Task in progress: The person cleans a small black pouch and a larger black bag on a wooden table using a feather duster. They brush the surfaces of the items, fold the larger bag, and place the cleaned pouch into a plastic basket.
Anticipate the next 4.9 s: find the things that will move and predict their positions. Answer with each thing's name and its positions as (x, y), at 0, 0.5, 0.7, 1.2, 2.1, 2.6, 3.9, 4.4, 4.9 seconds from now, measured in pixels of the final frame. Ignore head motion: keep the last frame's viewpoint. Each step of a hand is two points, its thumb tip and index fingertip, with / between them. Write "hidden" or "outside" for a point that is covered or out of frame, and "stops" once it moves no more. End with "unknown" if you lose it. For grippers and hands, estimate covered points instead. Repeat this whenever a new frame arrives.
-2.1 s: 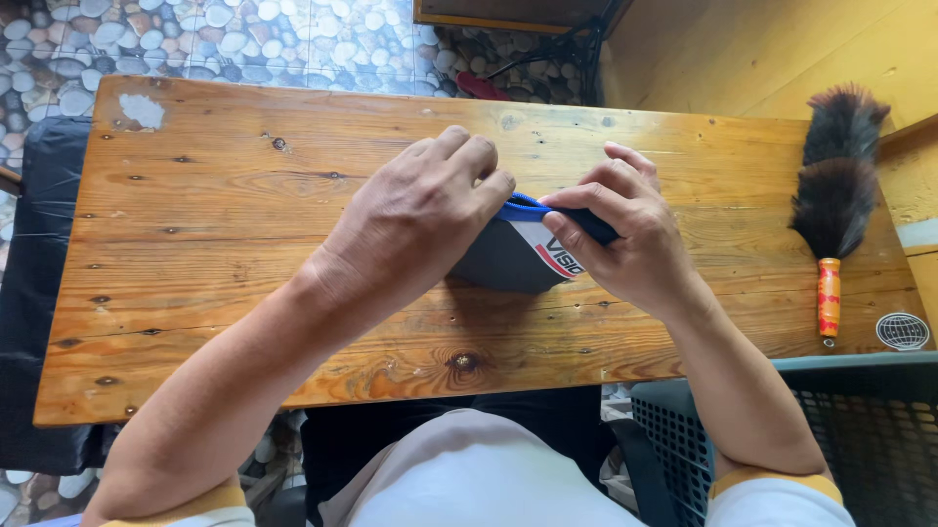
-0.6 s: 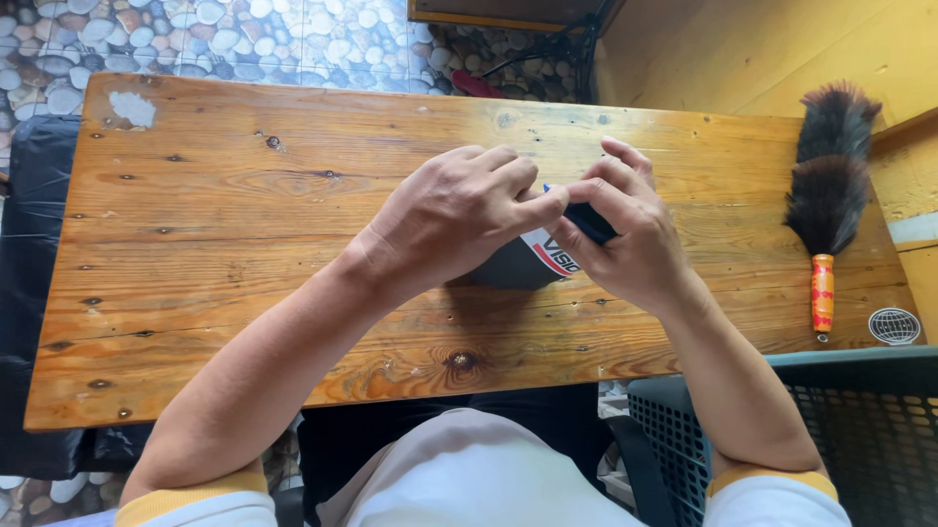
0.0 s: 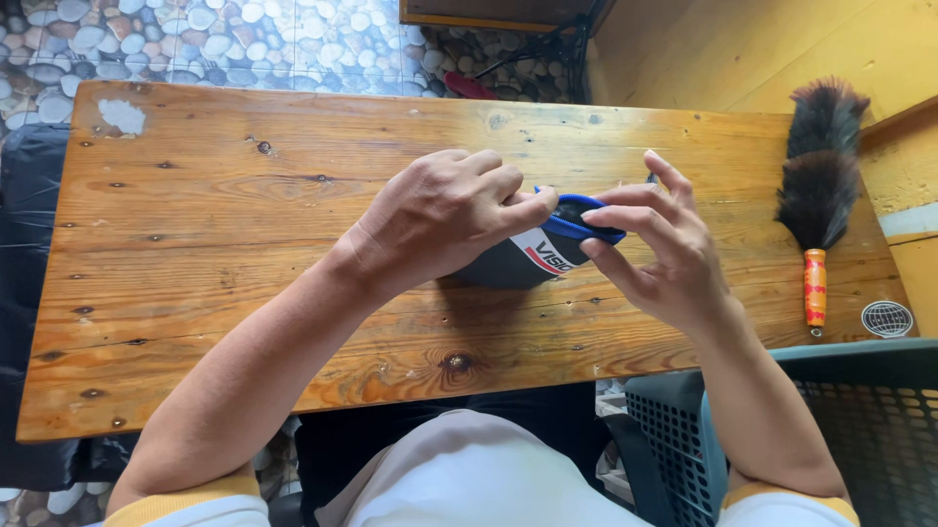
small black VISION pouch: (528, 249) (529, 249) (529, 254) (539, 248) (546, 258) (553, 202) (548, 199) (536, 206) (546, 190)
feather duster with orange handle: (818, 195) (818, 195) (818, 195) (818, 195) (818, 195) (818, 195) (554, 272) (671, 245) (564, 267)
left hand: (519, 193)/(541, 194) (520, 193)/(548, 197) (524, 198)/(569, 201) (548, 199)/(577, 190) (574, 196)/(616, 197) (588, 167)/(584, 99) (493, 265)/(454, 260) (494, 258)/(469, 183) (492, 254)/(475, 199)
right hand: (584, 245)/(592, 221) (578, 245)/(587, 221) (575, 244)/(584, 220) (590, 245)/(597, 197) (593, 244)/(637, 186) (623, 166)/(626, 165) (634, 365)/(624, 327) (668, 359)/(674, 314) (643, 353)/(636, 308)

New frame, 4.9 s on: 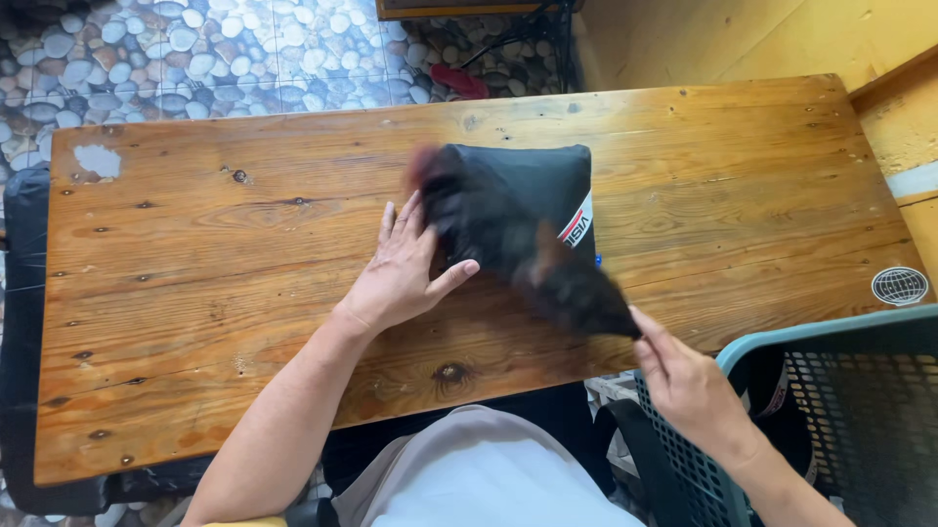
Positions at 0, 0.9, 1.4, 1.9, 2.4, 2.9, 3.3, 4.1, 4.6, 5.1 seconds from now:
small black VISION pouch: (525, 193) (519, 197) (499, 201) (496, 214) (499, 198) (496, 211) (491, 212) (496, 212) (494, 196) (503, 220)
feather duster with orange handle: (550, 271) (599, 141) (613, 140) (617, 214) (555, 253) (641, 209) (610, 215) (623, 145) (610, 117) (650, 154)
left hand: (474, 266)/(455, 209) (498, 215)/(444, 162) (481, 220)/(439, 157) (444, 234)/(466, 229) (442, 228)/(435, 215) (453, 224)/(420, 199) (395, 183)/(402, 174) (462, 220)/(413, 175) (454, 218)/(402, 153) (462, 239)/(437, 159)
right hand: (637, 351)/(628, 304) (618, 213)/(609, 209) (631, 248)/(622, 233) (671, 315)/(677, 278) (646, 343)/(637, 303) (669, 316)/(683, 285) (659, 320)/(669, 284) (637, 242)/(643, 241) (609, 220)/(604, 194) (662, 266)/(668, 265)

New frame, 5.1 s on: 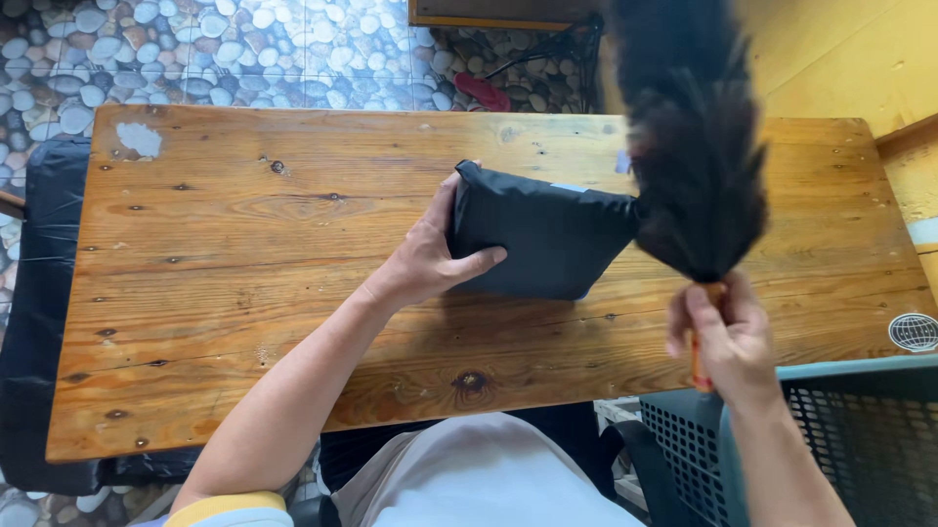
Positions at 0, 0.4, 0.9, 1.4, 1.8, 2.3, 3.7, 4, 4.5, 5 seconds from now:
small black VISION pouch: (539, 234) (548, 248) (532, 272) (545, 258) (546, 257) (543, 256) (487, 210) (485, 210) (493, 213) (669, 288)
feather duster with orange handle: (698, 183) (720, 211) (633, 266) (779, 175) (781, 179) (813, 181) (813, 191) stops
left hand: (501, 250)/(479, 168) (494, 273)/(491, 185) (467, 281)/(509, 240) (482, 277)/(532, 247) (486, 279)/(534, 249) (480, 277)/(534, 248) (424, 170)/(423, 168) (426, 167)/(424, 173) (435, 163)/(427, 163) (609, 240)/(605, 242)
right hand: (693, 292)/(698, 292) (774, 321)/(791, 285) (725, 341)/(715, 324) (799, 247)/(823, 244) (787, 250)/(794, 257) (824, 256)/(845, 261) (546, 210)/(551, 180) (545, 207)/(547, 177) (548, 204)/(553, 174) (762, 284)/(726, 258)

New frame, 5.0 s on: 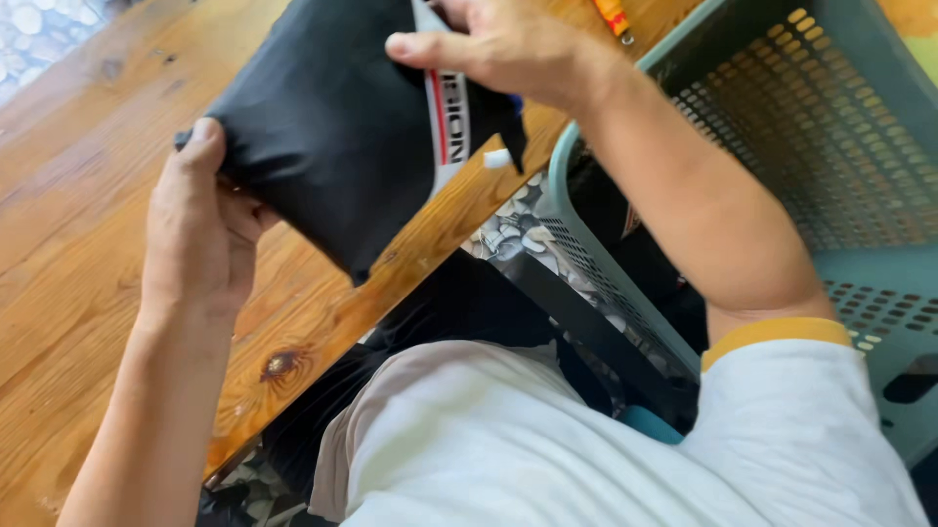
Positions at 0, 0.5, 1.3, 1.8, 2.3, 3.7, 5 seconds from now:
small black VISION pouch: (344, 124) (687, 132) (680, 127) (677, 118) hidden hidden hidden
feather duster with orange handle: (610, 15) (610, 15) (610, 15) (610, 15) outside hidden hidden
left hand: (209, 127)/(236, 125) (610, 121)/(584, 144) (646, 170)/(631, 165) (463, 184)/(465, 176) (60, 366)/(11, 367) outside outside
right hand: (394, 45)/(372, 37) (740, 71)/(746, 72) (711, 112)/(718, 98) (689, 97)/(717, 67) outside outside outside

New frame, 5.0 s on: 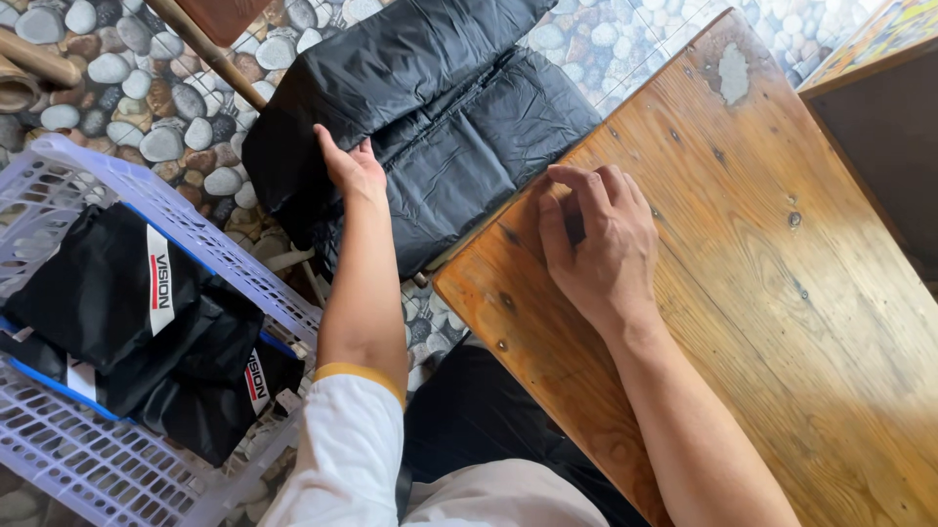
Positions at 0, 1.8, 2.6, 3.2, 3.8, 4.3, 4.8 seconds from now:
large folded black bag: (396, 70) outside (866, 378) (854, 396) (885, 424) (909, 449) (902, 440)
right hand: (545, 200)/(552, 177) outside outside outside outside outside outside

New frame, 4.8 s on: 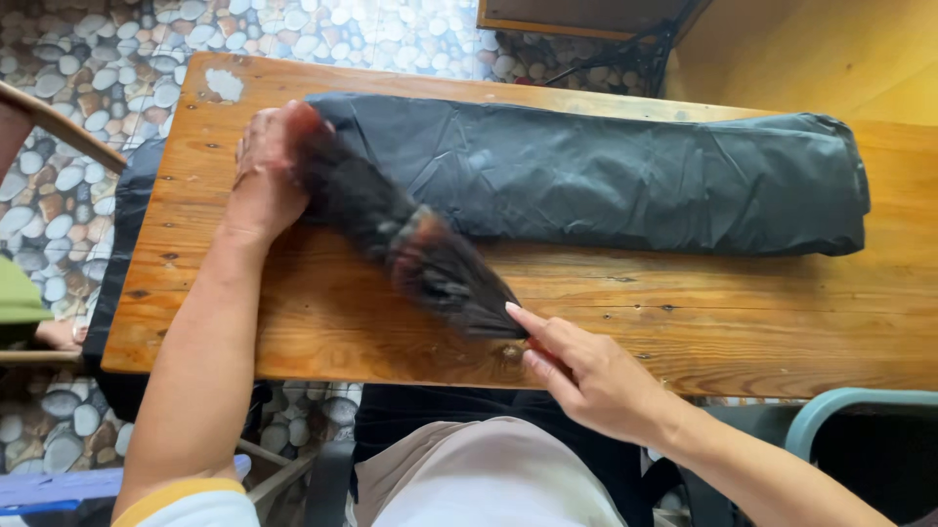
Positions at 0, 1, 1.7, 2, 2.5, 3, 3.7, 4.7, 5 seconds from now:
feather duster with orange handle: (428, 261) outside outside outside outside outside outside (937, 187) (793, 184)
large folded black bag: (586, 176) (563, 180) (572, 187) (582, 224) (558, 239) (572, 239) (576, 203) (576, 195) (572, 192)
left hand: (309, 151)/(296, 106) (366, 139)/(359, 84) (332, 139)/(329, 127) (322, 313)/(329, 296) (329, 356)/(330, 354) (435, 260)/(424, 202) (478, 267)/(480, 179) (357, 139)/(355, 122) (362, 143)/(361, 127)
right hand: (537, 359)/(521, 301) (839, 187)/(861, 142) (890, 210)/(903, 187) (885, 330)/(885, 314) (825, 344)/(796, 302) (752, 262)/(782, 212) (696, 255)/(723, 187) outside (799, 329)/(830, 291)

